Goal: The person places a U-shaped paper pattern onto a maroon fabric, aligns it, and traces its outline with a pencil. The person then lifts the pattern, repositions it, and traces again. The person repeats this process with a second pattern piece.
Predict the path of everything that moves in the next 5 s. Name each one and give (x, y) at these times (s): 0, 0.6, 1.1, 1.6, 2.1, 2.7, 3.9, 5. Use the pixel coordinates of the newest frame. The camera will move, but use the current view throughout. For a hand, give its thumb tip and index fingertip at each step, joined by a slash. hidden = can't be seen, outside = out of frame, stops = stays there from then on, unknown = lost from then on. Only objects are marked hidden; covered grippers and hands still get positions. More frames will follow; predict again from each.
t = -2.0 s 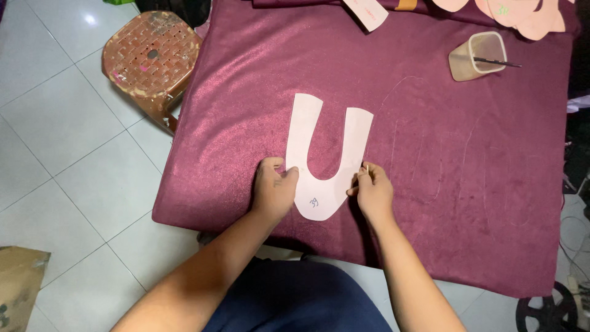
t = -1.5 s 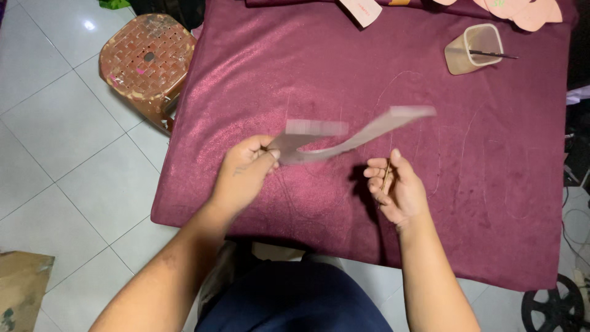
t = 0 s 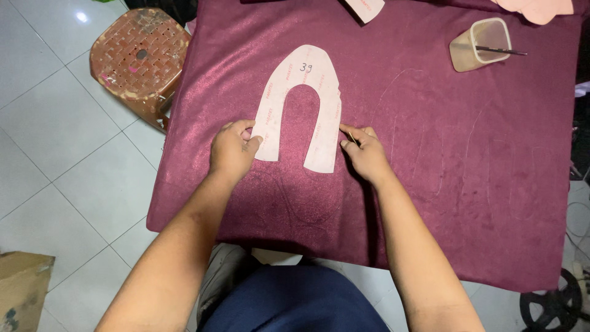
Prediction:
left hand: (258, 140)/(252, 123) (258, 144)/(251, 127) (260, 157)/(260, 132) (261, 159)/(259, 135) (247, 148)/(259, 132) (253, 150)/(257, 133) stops
right hand: (339, 143)/(339, 124) (331, 153)/(342, 125) (331, 152)/(341, 125) (331, 151)/(340, 123) (333, 153)/(340, 124) (333, 155)/(340, 124) (341, 150)/(341, 124) (335, 152)/(340, 124)

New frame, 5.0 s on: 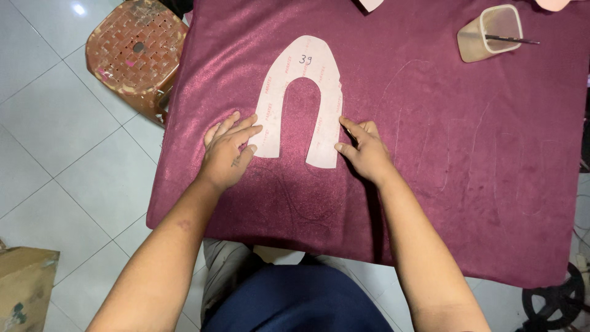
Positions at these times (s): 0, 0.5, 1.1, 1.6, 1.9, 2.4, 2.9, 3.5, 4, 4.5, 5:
thin yellow pencil: (351, 135) (350, 135) (316, 98) (252, 140) (260, 108) (269, 84) (270, 86) (313, 36) (322, 39) (332, 45) (344, 69)
left hand: (252, 149)/(260, 129) (247, 149)/(263, 132) (316, 157)/(301, 122) (318, 174)/(309, 148) (318, 173)/(306, 147) (321, 163)/(295, 134) (324, 165)/(292, 137) (313, 167)/(322, 109) (314, 167)/(322, 110) (314, 163)/(323, 106) (316, 161)/(323, 105)
right hand: (337, 148)/(342, 119) (334, 151)/(342, 119) (313, 107)/(310, 105) (256, 136)/(253, 136) (264, 110)/(262, 108) (267, 82)/(270, 81) (272, 84)/(274, 84) (311, 31)/(315, 33) (323, 32)/(328, 35) (337, 41)/(339, 44) (350, 65)/(349, 70)

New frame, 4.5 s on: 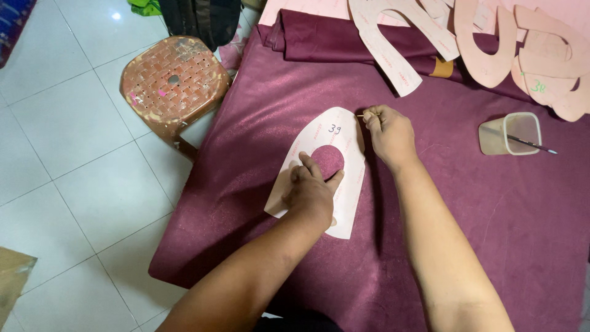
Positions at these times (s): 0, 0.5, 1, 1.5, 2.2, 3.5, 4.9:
thin yellow pencil: (362, 115) (371, 139) (373, 161) (373, 160) (366, 208) (350, 233) (360, 234)
left hand: (329, 226)/(344, 170) (331, 225)/(345, 170) (331, 225)/(346, 170) (331, 227)/(346, 171) (333, 225)/(345, 167) (336, 221)/(343, 165) (329, 212)/(314, 153)
right hand: (369, 114)/(368, 116) (377, 138)/(375, 141) (380, 159)/(377, 158) (380, 159)/(378, 159) (372, 212)/(370, 209) (353, 238)/(351, 232) (362, 232)/(364, 231)

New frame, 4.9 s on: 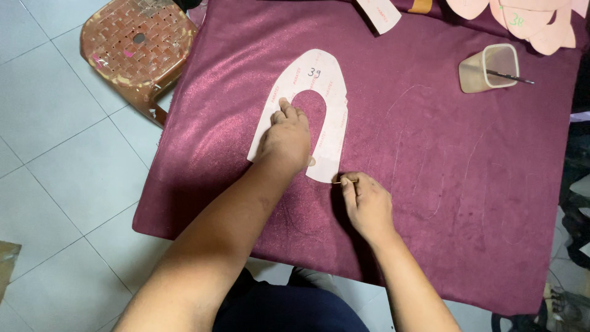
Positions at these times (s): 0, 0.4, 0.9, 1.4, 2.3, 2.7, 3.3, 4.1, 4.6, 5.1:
thin yellow pencil: (342, 182) (315, 173) (315, 175) (324, 139) (333, 92) (330, 91) (307, 91) (295, 113) (288, 146) (289, 147)
left hand: (311, 164)/(291, 105) (305, 162)/(290, 108) (286, 140)/(288, 104) (268, 134)/(282, 115) (268, 134)/(280, 120) (272, 130)/(281, 117) (265, 132)/(281, 121) (259, 134)/(278, 123) (264, 138)/(278, 119) (260, 144)/(280, 120)
right hand: (343, 179)/(345, 179) (321, 172)/(318, 170) (319, 176)/(317, 174) (326, 141)/(329, 141) (334, 87)/(335, 89) (335, 86)/(334, 88) (313, 85)/(309, 87) (299, 106)/(299, 107) (293, 143)/(290, 140) (294, 151)/(293, 146)

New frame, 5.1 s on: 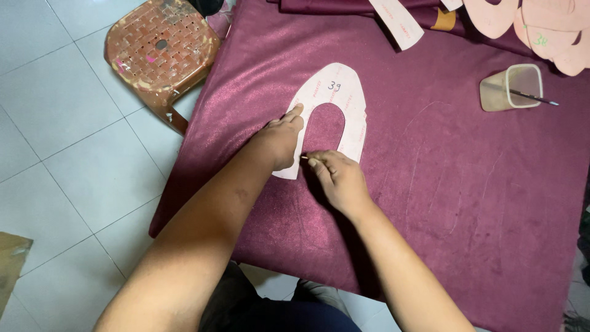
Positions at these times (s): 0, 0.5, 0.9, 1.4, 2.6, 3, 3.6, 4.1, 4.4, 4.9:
thin yellow pencil: (307, 159) (305, 178) (303, 181) (292, 178) (303, 179) (305, 179) (280, 175) (301, 172) (301, 165) (367, 178)
left hand: (278, 155)/(298, 131) (280, 156)/(297, 131) (283, 160)/(296, 131) (287, 165)/(299, 126) (286, 164)/(300, 125) (285, 164)/(299, 126) (284, 165)/(298, 126) (285, 166)/(299, 126) (285, 165)/(299, 127) (288, 167)/(275, 142)
right hand: (312, 163)/(310, 158) (308, 179)/(308, 176) (308, 183)/(307, 179) (296, 179)/(292, 175) (307, 180)/(308, 176) (310, 182)/(310, 177) (287, 180)/(283, 174) (304, 169)/(307, 166) (306, 168)/(309, 165) (354, 175)/(356, 169)

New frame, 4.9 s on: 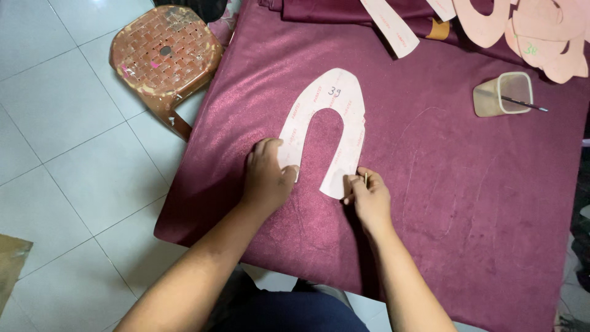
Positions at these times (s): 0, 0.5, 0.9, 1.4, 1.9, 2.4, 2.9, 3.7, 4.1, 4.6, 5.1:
U-shaped paper pattern marked 39: (331, 100) (211, 129) (231, 240) (321, 226) (309, 200) (297, 186) stops
thin yellow pencil: (366, 180) (304, 205) hidden hidden hidden (421, 293) (421, 297) (347, 247) stops
maroon fabric: (389, 172) (389, 172) (389, 172) (389, 168) (392, 167) (389, 161) (395, 157) (394, 162) stops
left hand: (289, 169)/(278, 145) (190, 195)/(197, 186) (181, 164)/(186, 158) (200, 171)/(194, 163) (189, 175)/(185, 177) (192, 193)/(192, 186) (179, 197)/(174, 188) (220, 219)/(210, 186) stops
right hand: (354, 177)/(355, 171) (288, 205)/(281, 196) (300, 207)/(277, 193) (353, 223)/(360, 209) (338, 208)/(350, 191) (421, 274)/(430, 287) (415, 281)/(403, 290) (345, 246)/(339, 239) (335, 243)/(337, 239) (331, 242)/(333, 239) (331, 244)/(332, 243)

